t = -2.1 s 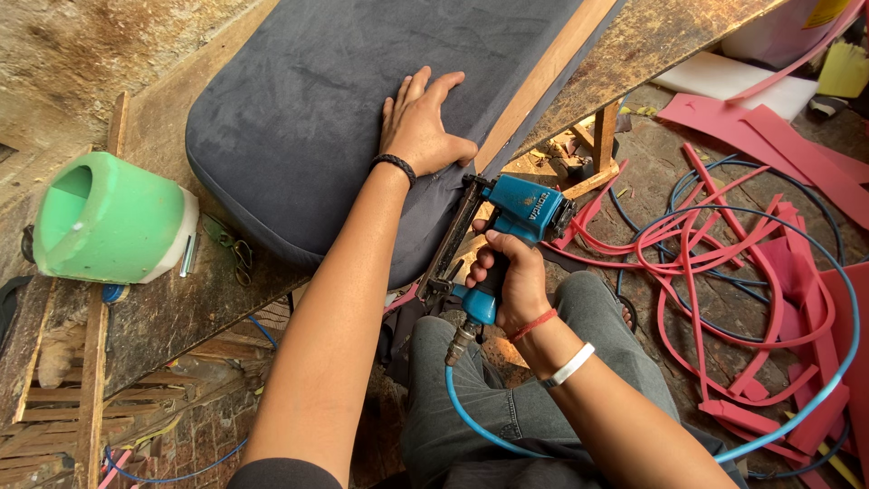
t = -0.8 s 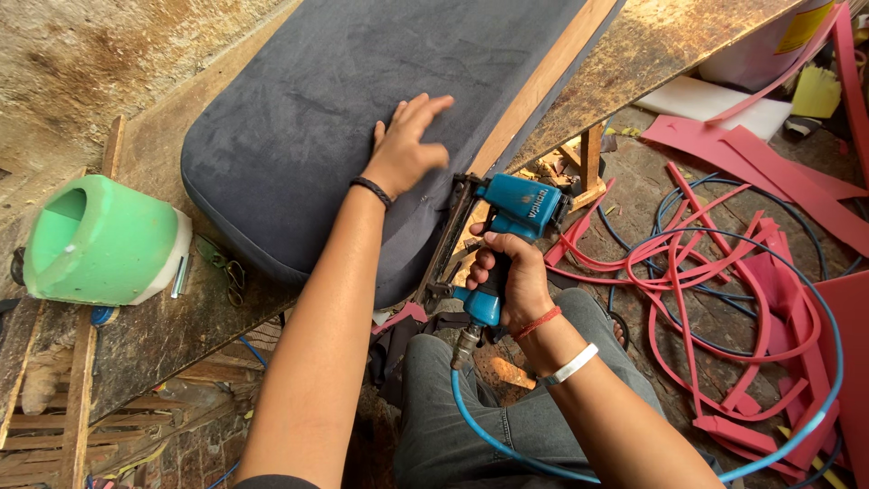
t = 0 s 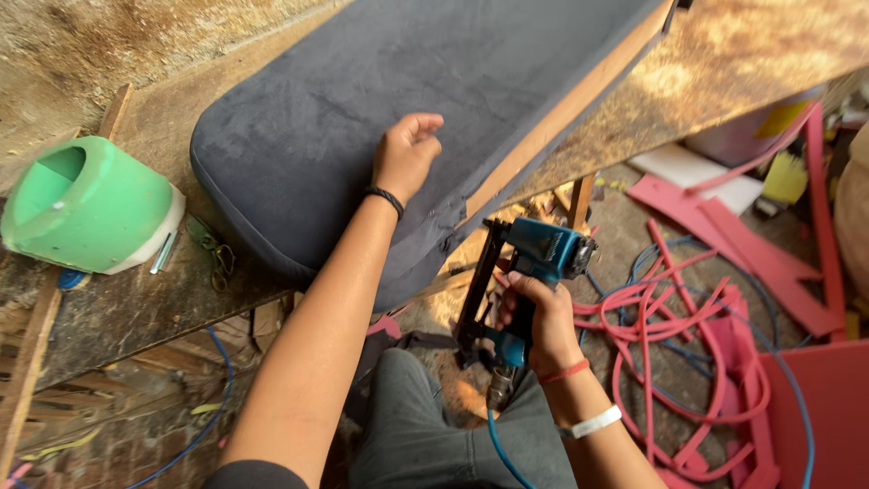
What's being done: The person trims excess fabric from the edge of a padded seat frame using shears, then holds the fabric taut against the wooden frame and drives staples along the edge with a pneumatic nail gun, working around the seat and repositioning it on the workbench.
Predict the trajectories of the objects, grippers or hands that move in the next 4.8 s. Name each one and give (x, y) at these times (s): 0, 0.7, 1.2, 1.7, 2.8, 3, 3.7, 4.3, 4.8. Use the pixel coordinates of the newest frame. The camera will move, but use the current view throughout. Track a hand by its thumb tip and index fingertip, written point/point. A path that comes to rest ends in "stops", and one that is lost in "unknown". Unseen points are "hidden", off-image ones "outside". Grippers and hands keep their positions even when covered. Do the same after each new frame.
blue pneumatic staple gun with air hose: (523, 285) (441, 93) (425, 123) (425, 123) (425, 123) (425, 123) (425, 123) (469, 112) (729, 229)
padded wooden seat covered in dark grey fabric: (414, 120) (414, 120) (414, 120) (403, 97) (455, 124) (441, 130) stops
left hand: (434, 144)/(439, 121) (414, 135)/(387, 113) (480, 201)/(447, 128) (464, 212)/(443, 149) (393, 188)/(364, 162) (380, 192)/(370, 189) (513, 203)/(547, 171) (515, 209)/(528, 188) (513, 211)/(534, 163)
right hand: (514, 276)/(502, 264) (456, 112)/(429, 80) (549, 15)/outside outside (538, 198)/(544, 193) (536, 176)/(539, 201) (533, 201)/(524, 218) (457, 125)/(466, 91) (712, 229)/(726, 206)

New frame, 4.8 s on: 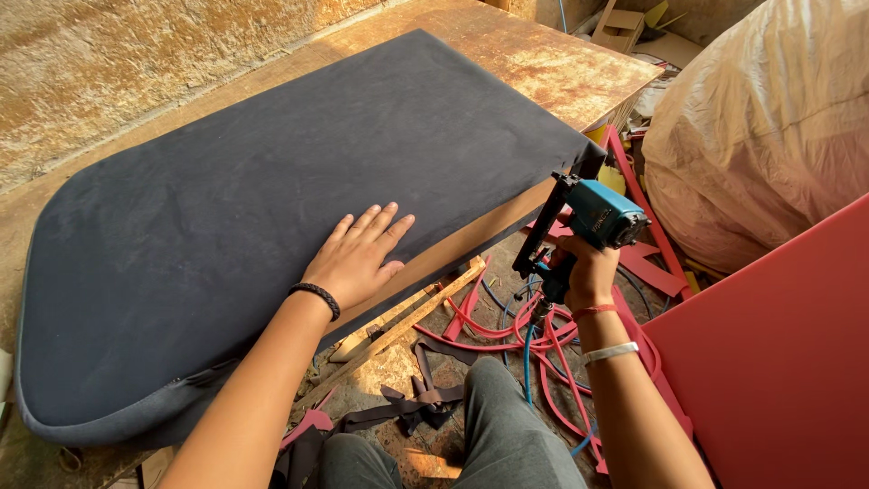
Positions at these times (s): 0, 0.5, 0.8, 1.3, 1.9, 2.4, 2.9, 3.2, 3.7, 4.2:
blue pneumatic staple gun with air hose: (578, 231) (523, 263) (485, 283) (408, 314) (419, 310) (523, 256) (526, 259) (559, 238) (524, 185) (373, 142)
left hand: (403, 262)/(409, 216) (401, 266)/(410, 216) (393, 270)/(411, 214) (283, 254)/(289, 233) (282, 251)/(280, 228) (406, 225)/(385, 189) (405, 229)/(385, 192) (406, 227)/(386, 192) (408, 226)/(387, 190) (410, 249)/(396, 203)
right hand: (561, 236)/(564, 217) (508, 274)/(508, 258) (464, 300)/(466, 294) (385, 343)/(398, 333) (402, 337)/(409, 328) (502, 275)/(504, 257) (507, 277)/(511, 258) (540, 254)/(542, 238) (520, 223)/(534, 165) (394, 162)/(380, 139)

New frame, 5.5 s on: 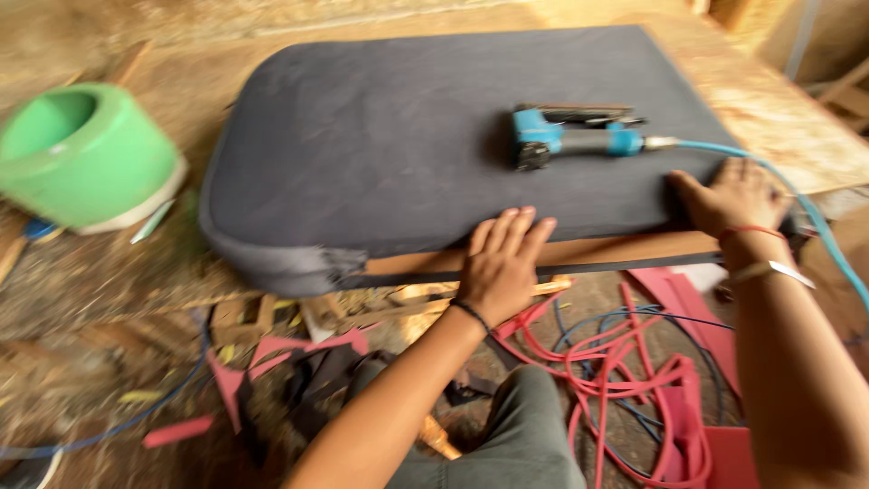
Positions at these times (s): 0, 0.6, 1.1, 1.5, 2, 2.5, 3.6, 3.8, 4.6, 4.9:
padded wooden seat covered in dark grey fabric: (468, 149) (479, 154) (500, 167) (503, 163) (503, 136) (495, 143) (421, 138) (424, 132) (504, 162) (514, 150)
left hand: (523, 258)/(546, 219) (543, 243)/(539, 225) (383, 165)/(383, 169) (531, 306)/(513, 240) (554, 314)/(550, 266) (405, 271)/(409, 273) (422, 231)/(419, 206) (421, 232)/(420, 209) (316, 185)/(337, 168) (445, 239)/(468, 208)
right hand: (674, 176)/(737, 155) (726, 170)/(754, 198) (535, 364)/(551, 373) (580, 203)/(598, 178) (626, 122)/(672, 105) (638, 161)/(699, 166) (520, 116)/(530, 121) (521, 106)/(521, 115) (507, 257)/(547, 234) (543, 257)/(556, 249)

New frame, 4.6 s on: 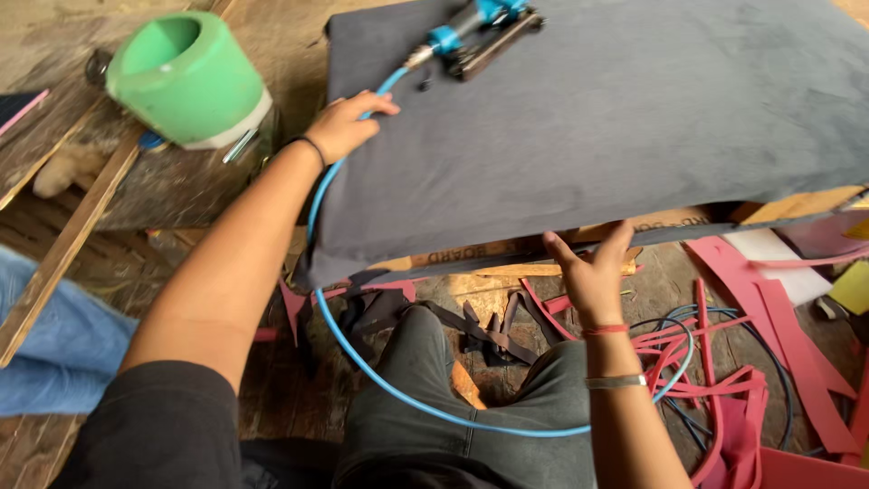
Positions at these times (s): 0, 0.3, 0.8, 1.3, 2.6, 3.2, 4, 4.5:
blue pneumatic staple gun with air hose: (482, 33) (482, 33) (535, 72) (539, 79) (556, 92) (635, 316) (732, 318) (798, 283)
padded wooden seat covered in dark grey fabric: (570, 122) (585, 108) (576, 141) stops
left hand: (374, 129)/(397, 114) (494, 200)/(524, 170) (558, 236)/(592, 182) (548, 235)/(553, 233) (578, 233)/(590, 159) (569, 239)/(587, 166) (661, 220)/(679, 168) (700, 211)/(754, 173)
right hand: (556, 228)/(607, 210) (593, 232)/(611, 225) (773, 195)/(767, 174) (629, 215)/(606, 231) (537, 126)/(571, 72) (603, 328)/(611, 293) (677, 339)/(703, 313) (771, 302)/(784, 251)

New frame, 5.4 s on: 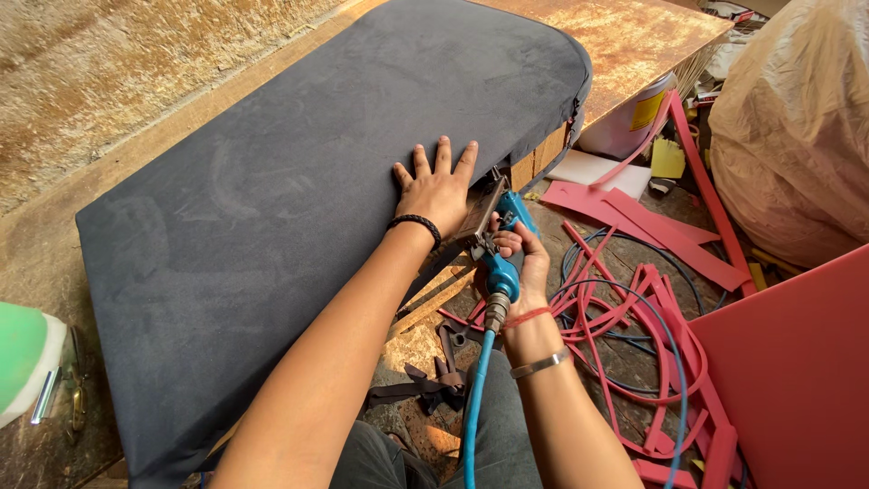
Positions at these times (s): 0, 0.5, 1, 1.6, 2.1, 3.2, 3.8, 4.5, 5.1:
blue pneumatic staple gun with air hose: (501, 238) (463, 276) (451, 299) (464, 313) (375, 352) (268, 454) (268, 454) (277, 456) (375, 375)
left hand: (454, 190)/(470, 141) (375, 222)/(389, 196) (365, 215)/(386, 190) (349, 239)/(348, 207) (312, 317)/(308, 264) (218, 288)/(260, 242) (213, 288)/(257, 238) (212, 281)/(254, 237) (225, 284)/(265, 245)
right hand: (518, 222)/(497, 215) (478, 257)/(464, 256) (458, 277)/(445, 279) (469, 290)/(455, 290) (406, 326)/(383, 321) (306, 407)/(281, 412) (294, 412)/(283, 419) (301, 415)/(292, 423) (418, 390)/(403, 335)

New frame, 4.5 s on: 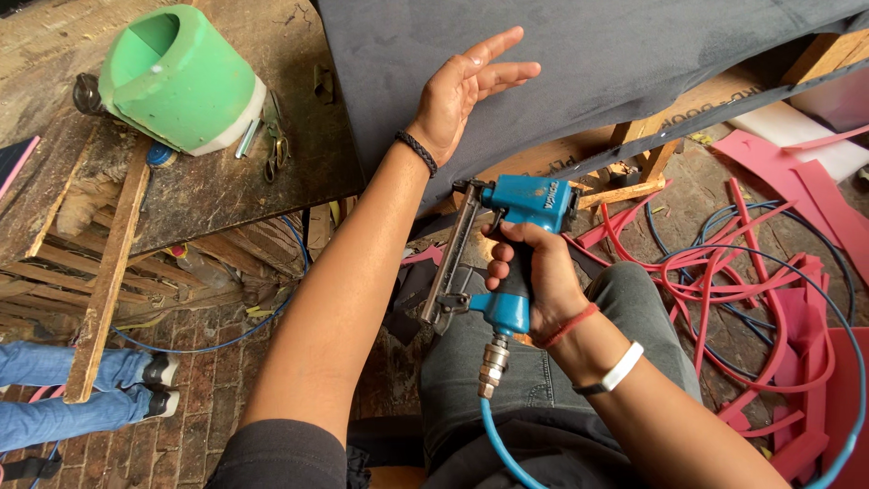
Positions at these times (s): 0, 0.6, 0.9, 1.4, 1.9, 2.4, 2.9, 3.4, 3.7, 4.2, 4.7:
blue pneumatic staple gun with air hose: (508, 244) (637, 203) (662, 164) (666, 168) (671, 213) (734, 35) outside stops
padded wooden seat covered in dark grey fabric: (584, 61) (584, 61) (584, 61) (584, 61) (569, 34) outside (707, 16) (706, 22) (702, 5) (713, 14) outside
left hand: (480, 60)/(521, 32) (497, 65)/(533, 43) (503, 70)/(538, 50) (506, 88)/(533, 55) (399, 158)/(403, 117) (634, 193)/(636, 163) (494, 26)/outside outside/(430, 39) (473, 71)/(444, 103) (505, 159)/(488, 166) (495, 88)/(498, 105)
right hand: (507, 229)/(491, 234) (628, 251)/(635, 191) (674, 207)/(660, 141) (679, 214)/(663, 153) (646, 267)/(661, 207) (700, 126)/(710, 29) (601, 147)/(625, 63) (592, 159)/(615, 122) (793, 111)/(792, 102) (857, 53)/(839, 42) (716, 104)/(730, 72)

